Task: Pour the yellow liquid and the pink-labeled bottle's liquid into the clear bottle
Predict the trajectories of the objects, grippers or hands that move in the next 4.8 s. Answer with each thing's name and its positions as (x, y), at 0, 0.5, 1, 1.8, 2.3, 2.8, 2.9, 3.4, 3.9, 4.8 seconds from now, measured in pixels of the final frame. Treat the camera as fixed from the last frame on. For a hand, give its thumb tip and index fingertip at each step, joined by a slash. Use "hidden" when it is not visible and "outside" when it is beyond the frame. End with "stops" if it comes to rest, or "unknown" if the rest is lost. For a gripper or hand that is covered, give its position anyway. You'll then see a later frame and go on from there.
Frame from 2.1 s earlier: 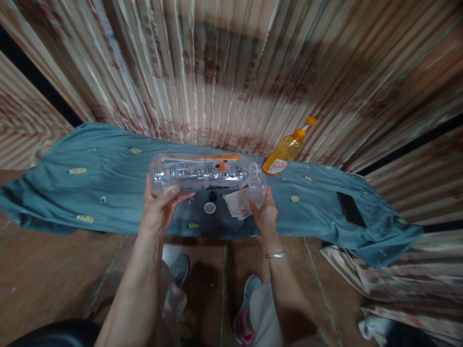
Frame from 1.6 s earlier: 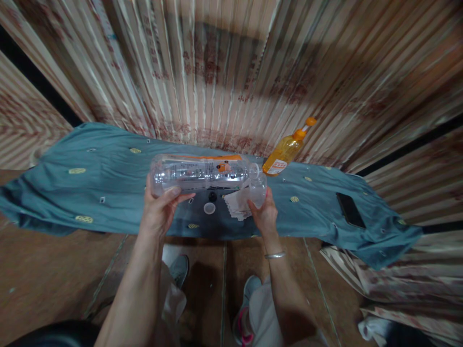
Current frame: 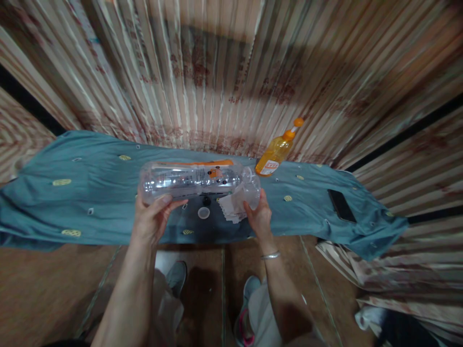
large clear plastic bottle with orange label: (192, 180) (193, 176) (198, 172) (195, 174) (191, 173) (189, 172) (189, 173) (190, 172) (196, 173) (194, 173)
left hand: (173, 194)/(151, 168) (174, 189)/(159, 166) (175, 181)/(167, 166) (174, 186)/(166, 176) (173, 186)/(163, 171) (171, 186)/(161, 175) (170, 185)/(161, 175) (171, 185)/(161, 178) (174, 185)/(168, 179) (173, 185)/(165, 177)

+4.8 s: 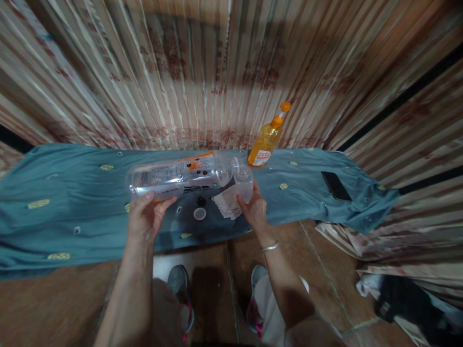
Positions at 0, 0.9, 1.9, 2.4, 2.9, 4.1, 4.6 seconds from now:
large clear plastic bottle with orange label: (182, 175) (176, 175) (173, 176) (172, 175) stops
left hand: (159, 193)/(150, 185) (154, 191)/(146, 184) (152, 192)/(138, 178) (150, 192)/(135, 176) (151, 191)/(139, 181) (148, 192)/(137, 179) (146, 193)/(135, 182)

